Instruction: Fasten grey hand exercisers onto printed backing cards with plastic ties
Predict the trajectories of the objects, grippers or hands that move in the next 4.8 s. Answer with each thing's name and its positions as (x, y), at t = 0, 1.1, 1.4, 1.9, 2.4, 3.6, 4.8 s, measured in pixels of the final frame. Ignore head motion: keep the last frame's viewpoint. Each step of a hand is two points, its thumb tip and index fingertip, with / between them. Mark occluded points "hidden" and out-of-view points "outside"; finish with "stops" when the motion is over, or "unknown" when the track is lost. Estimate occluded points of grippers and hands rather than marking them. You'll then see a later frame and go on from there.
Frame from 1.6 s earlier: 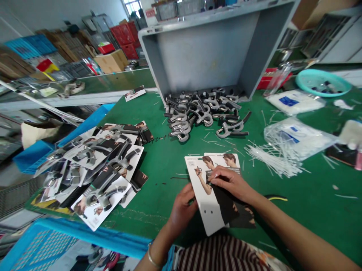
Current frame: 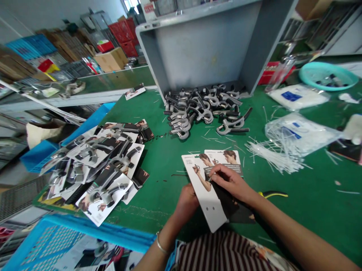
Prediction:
printed backing card: (208, 191) (205, 180) (211, 176) (215, 170) (212, 173) (215, 173) (216, 189)
white plastic tie: hidden hidden (255, 147) (256, 167) (258, 147) (205, 151) (200, 166)
left hand: (207, 192)/(210, 193) (200, 178)/(197, 170) (204, 174)/(203, 170) (201, 181)/(199, 180) (198, 182)/(198, 177) (190, 151)/(194, 152) (196, 178)/(200, 178)
right hand: (213, 176)/(211, 177) (253, 167)/(250, 166) (255, 152)/(259, 158) (257, 171)/(260, 170) (259, 163)/(259, 161) (202, 154)/(201, 156) (199, 169)/(196, 169)

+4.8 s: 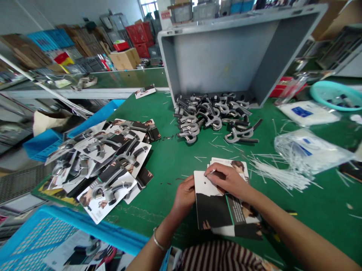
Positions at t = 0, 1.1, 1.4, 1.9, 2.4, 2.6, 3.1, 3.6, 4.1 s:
printed backing card: (225, 199) (215, 178) (222, 183) (225, 187) stops
grey hand exerciser: (239, 138) (239, 138) (239, 133) (224, 170) (224, 182) stops
white plastic tie: (209, 173) (204, 189) (222, 201) stops
left hand: (205, 186)/(209, 186) (199, 182)/(196, 172) (209, 195)/(203, 182) (209, 169)/(209, 159) (215, 169)/(220, 166) (225, 174)/(227, 170) (226, 176)/(229, 177) stops
right hand: (209, 176)/(206, 176) (247, 146)/(244, 142) (246, 141)/(246, 137) (239, 173)/(234, 177) (232, 194)/(228, 194) (227, 186)/(227, 188) (229, 182)/(228, 186) (227, 185)/(227, 187) (226, 185)/(225, 188)

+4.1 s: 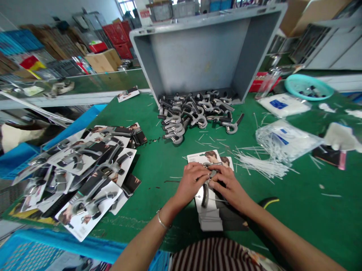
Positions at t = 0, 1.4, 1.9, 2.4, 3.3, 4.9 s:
grey hand exerciser: (210, 180) (206, 174) (206, 181) (206, 181) (207, 181) (208, 179)
left hand: (210, 176)/(214, 175) (214, 190)/(215, 193) (206, 208)/(197, 197) (197, 200)/(202, 197) (204, 200)/(207, 200) (204, 203)/(202, 193)
right hand: (211, 182)/(211, 185) (210, 176)/(207, 174) (213, 203)/(214, 203) (212, 198)/(213, 202) (211, 199)/(213, 202) (210, 200)/(209, 201)

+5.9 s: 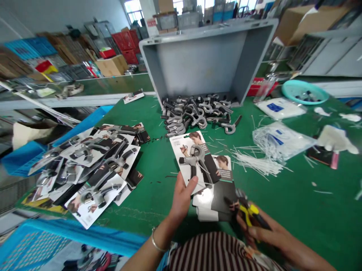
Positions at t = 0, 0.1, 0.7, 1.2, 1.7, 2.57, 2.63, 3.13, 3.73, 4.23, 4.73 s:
printed backing card: (195, 162) (193, 160) (181, 156) (184, 161) (193, 166) (198, 172) (198, 172) (204, 179) (95, 133) (113, 133) (113, 133)
printed backing card: (215, 185) (215, 185) (215, 185) (215, 185) (215, 185) (215, 185) (215, 185) (215, 185) (215, 185) (217, 173) (216, 167)
grey hand exerciser: (195, 162) (194, 160) (185, 158) (187, 162) (194, 169) (197, 177) (197, 177) (201, 180) (94, 136) (113, 131) (113, 131)
yellow and black cutting pliers: (249, 212) (229, 212) (206, 206) (206, 203) (216, 198) (219, 187) (219, 187) (221, 189) (265, 188) (271, 197) (271, 197)
left hand: (195, 177)/(192, 169) (196, 176)/(191, 166) (191, 178)/(183, 166) (192, 180)/(185, 171) (182, 176)/(181, 169) (190, 181)/(189, 172) (190, 181)/(190, 172) (192, 179)/(192, 175) (123, 149)/(128, 148) (201, 177)/(197, 169) (200, 173)/(198, 169)
right hand: (250, 222)/(240, 211) (227, 220)/(223, 214) (206, 214)/(203, 195) (204, 206)/(202, 204) (222, 205)/(213, 206) (223, 196)/(221, 200) (224, 195)/(222, 199) (219, 193)/(221, 201) (264, 196)/(261, 188) (248, 155)/(247, 157) (248, 136)/(248, 140)

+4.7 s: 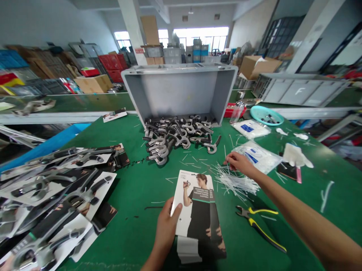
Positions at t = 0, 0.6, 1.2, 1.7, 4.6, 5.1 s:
printed backing card: (193, 203) (179, 211) (156, 224) (160, 217) hidden hidden
white plastic tie: (226, 155) (217, 165) (186, 198) (189, 199) hidden hidden
left hand: (182, 202)/(181, 196) (177, 208)/(175, 202) (162, 220)/(163, 214) (166, 212)/(170, 206) unknown
right hand: (226, 157)/(227, 160) (213, 165)/(208, 162) (182, 198)/(179, 197) (185, 200)/(180, 197) unknown

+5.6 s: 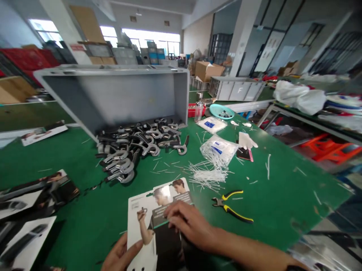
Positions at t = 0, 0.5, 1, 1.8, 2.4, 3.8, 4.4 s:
printed backing card: (154, 235) (162, 226) (163, 228) (166, 241) (165, 246) (181, 248) (168, 254)
white plastic tie: hidden hidden (194, 157) (165, 205) (156, 209) (164, 214) (153, 214)
right hand: (174, 216)/(170, 215) (200, 172)/(201, 174) (199, 163)/(200, 165) (168, 208)/(171, 210) (149, 216)/(151, 214) (159, 223)/(159, 225) (149, 220)/(149, 223)

